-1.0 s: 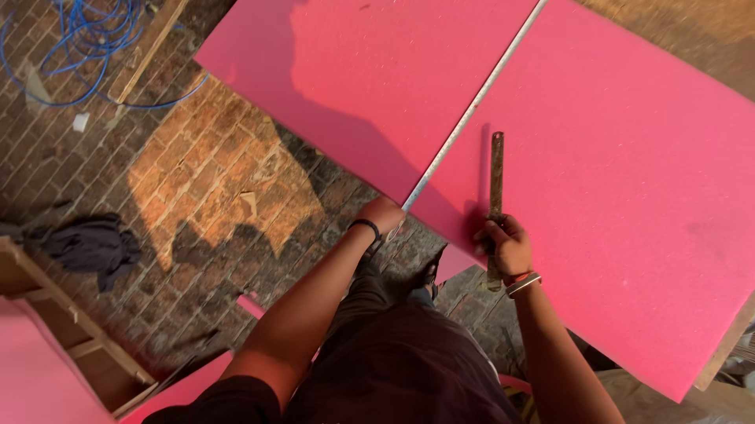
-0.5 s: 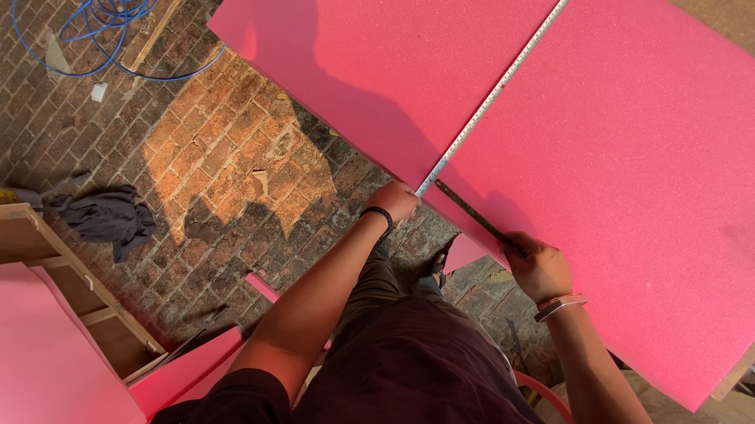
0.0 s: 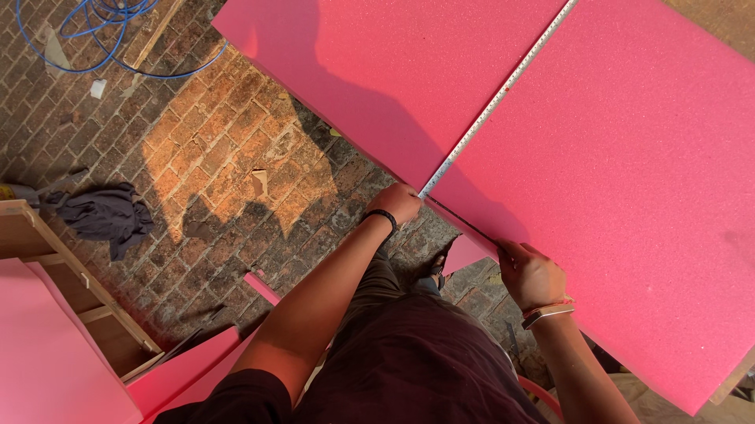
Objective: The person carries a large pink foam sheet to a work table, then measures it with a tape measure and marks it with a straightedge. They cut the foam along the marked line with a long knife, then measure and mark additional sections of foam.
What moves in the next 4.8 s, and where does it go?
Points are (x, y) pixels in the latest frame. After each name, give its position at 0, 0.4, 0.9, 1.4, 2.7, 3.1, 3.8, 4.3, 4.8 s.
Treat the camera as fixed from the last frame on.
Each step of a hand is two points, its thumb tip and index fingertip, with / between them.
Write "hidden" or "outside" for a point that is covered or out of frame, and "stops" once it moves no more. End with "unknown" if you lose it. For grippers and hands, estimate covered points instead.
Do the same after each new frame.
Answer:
steel tape measure: (495, 100) (492, 103) (492, 99) (495, 90) (656, 232) (644, 225) (633, 226) (635, 227) (639, 219)
long flat knife: (475, 230) (475, 229) (472, 228) (471, 226) (707, 356) (701, 346) (639, 367) stops
left hand: (417, 202)/(415, 214) (418, 200)/(417, 211) (415, 199)/(414, 208) (414, 197)/(410, 209) (574, 315)/(570, 324) (559, 325)/(554, 329) (553, 314)/(549, 317) (557, 314)/(549, 314) (557, 311)/(549, 311)
right hand: (501, 252)/(499, 242) (501, 253)/(499, 243) (499, 253)/(498, 245) (501, 252)/(500, 246) (704, 381)/(694, 373) (706, 378)/(700, 364) (661, 392)/(654, 374) stops

